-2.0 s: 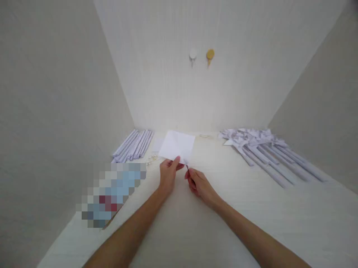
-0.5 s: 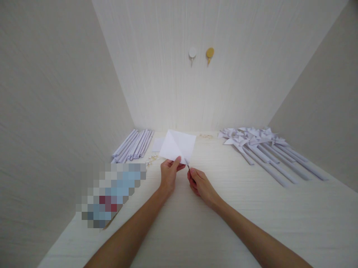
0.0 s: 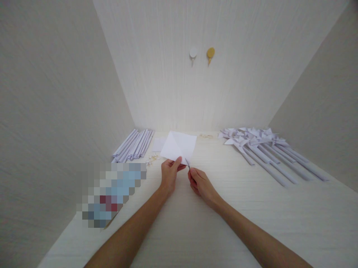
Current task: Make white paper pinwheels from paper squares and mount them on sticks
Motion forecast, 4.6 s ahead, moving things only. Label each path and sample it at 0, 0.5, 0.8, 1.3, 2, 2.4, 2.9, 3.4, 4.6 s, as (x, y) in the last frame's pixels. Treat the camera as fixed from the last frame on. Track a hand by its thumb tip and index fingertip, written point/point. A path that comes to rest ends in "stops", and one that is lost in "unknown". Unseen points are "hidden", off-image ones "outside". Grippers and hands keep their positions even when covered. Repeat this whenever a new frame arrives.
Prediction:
creased white paper square: (179, 147) (184, 149) (186, 150) (185, 150) (185, 152) (187, 152) (186, 153) (173, 149) (185, 155)
small dark thread snips: (190, 171) (193, 169) (194, 169) (193, 169) (193, 170) (194, 170) (194, 171) hidden (201, 166)
left hand: (182, 157)/(181, 163) (188, 160)/(185, 167) (189, 160)/(186, 166) (189, 161)/(187, 167) (186, 159)/(185, 157) (187, 160)/(187, 158) (186, 160)/(186, 159) (173, 154)/(170, 153) (180, 154)/(182, 154)

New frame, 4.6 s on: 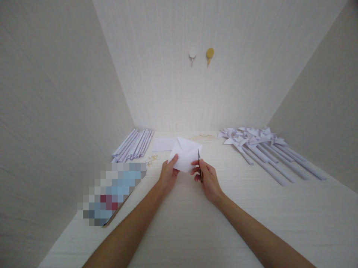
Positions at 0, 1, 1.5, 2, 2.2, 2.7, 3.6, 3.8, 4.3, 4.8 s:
creased white paper square: (185, 154) (176, 147) (177, 144) stops
small dark thread snips: (200, 165) (197, 166) (192, 169) (190, 172) stops
right hand: (200, 159)/(192, 165) (198, 161)/(190, 168) (192, 164)/(187, 174) (189, 166)/(185, 176) (189, 166)/(185, 177) (189, 167)/(185, 177) (189, 167)/(186, 178) (188, 166)/(187, 177) stops

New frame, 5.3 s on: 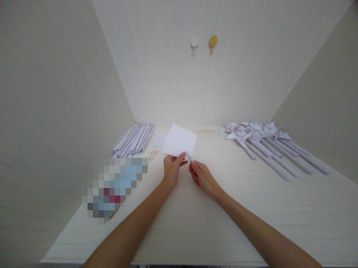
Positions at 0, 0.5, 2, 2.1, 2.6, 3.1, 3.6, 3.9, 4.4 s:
creased white paper square: (180, 141) (183, 142) (185, 145) (185, 145) (187, 146) (188, 147) (187, 147) (185, 144) (173, 142)
small dark thread snips: (192, 165) (194, 163) (194, 164) (194, 164) (195, 163) (195, 163) (195, 163) (193, 163) (204, 159)
left hand: (186, 152)/(184, 154) (189, 154)/(188, 155) (187, 153)/(185, 151) (187, 153)/(185, 151) (188, 154)/(187, 152) (189, 155)/(188, 153) (190, 155)/(188, 153) (185, 152)/(184, 152) (175, 149)/(173, 147)
right hand: (191, 161)/(190, 172) (192, 160)/(192, 171) (192, 160)/(192, 171) (191, 160)/(192, 172) (192, 159)/(192, 170) (192, 158)/(193, 170) (192, 158)/(194, 171) (191, 159)/(190, 169) (203, 155)/(197, 161)

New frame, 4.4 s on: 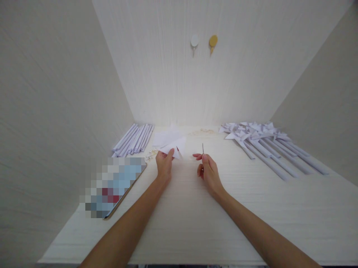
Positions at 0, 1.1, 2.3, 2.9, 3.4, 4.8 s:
creased white paper square: (173, 142) (187, 146) (170, 142) stops
small dark thread snips: (203, 159) (202, 158) (193, 164) (188, 168) stops
left hand: (175, 149)/(172, 147) (188, 153)/(187, 154) (169, 146)/(170, 150) (170, 146)/(172, 150) stops
right hand: (203, 155)/(196, 160) (201, 153)/(194, 158) (192, 158)/(186, 168) (187, 163)/(184, 174) stops

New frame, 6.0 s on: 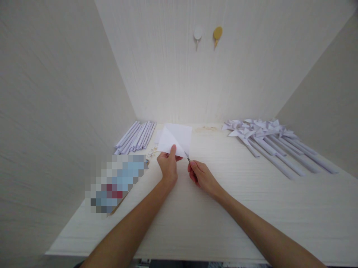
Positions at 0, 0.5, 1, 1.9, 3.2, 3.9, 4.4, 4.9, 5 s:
creased white paper square: (176, 140) (179, 140) (183, 142) (183, 143) (183, 143) (186, 145) stops
left hand: (175, 144)/(176, 150) (181, 146)/(180, 155) (185, 148)/(185, 158) (185, 149)/(185, 158) (186, 149)/(185, 157) (189, 151)/(190, 158) stops

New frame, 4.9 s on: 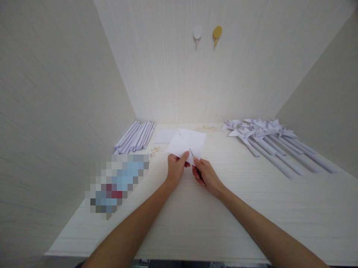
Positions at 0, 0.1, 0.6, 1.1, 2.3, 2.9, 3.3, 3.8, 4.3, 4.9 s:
creased white paper square: (187, 146) (186, 146) (171, 141) (184, 143) (177, 145) (179, 144) (181, 145) (180, 147) stops
small dark thread snips: (196, 162) (195, 162) (193, 160) (202, 156) stops
left hand: (189, 151)/(189, 159) (189, 151)/(189, 159) (177, 145)/(177, 146) (187, 150)/(185, 151) (188, 150)/(184, 147) (189, 150)/(181, 144) (191, 152)/(183, 143) (191, 153)/(184, 146) stops
right hand: (193, 157)/(193, 170) (193, 157)/(193, 170) (189, 161)/(191, 168) (191, 158)/(195, 162) (191, 160)/(191, 164) (188, 162)/(190, 165) (189, 160)/(194, 167) stops

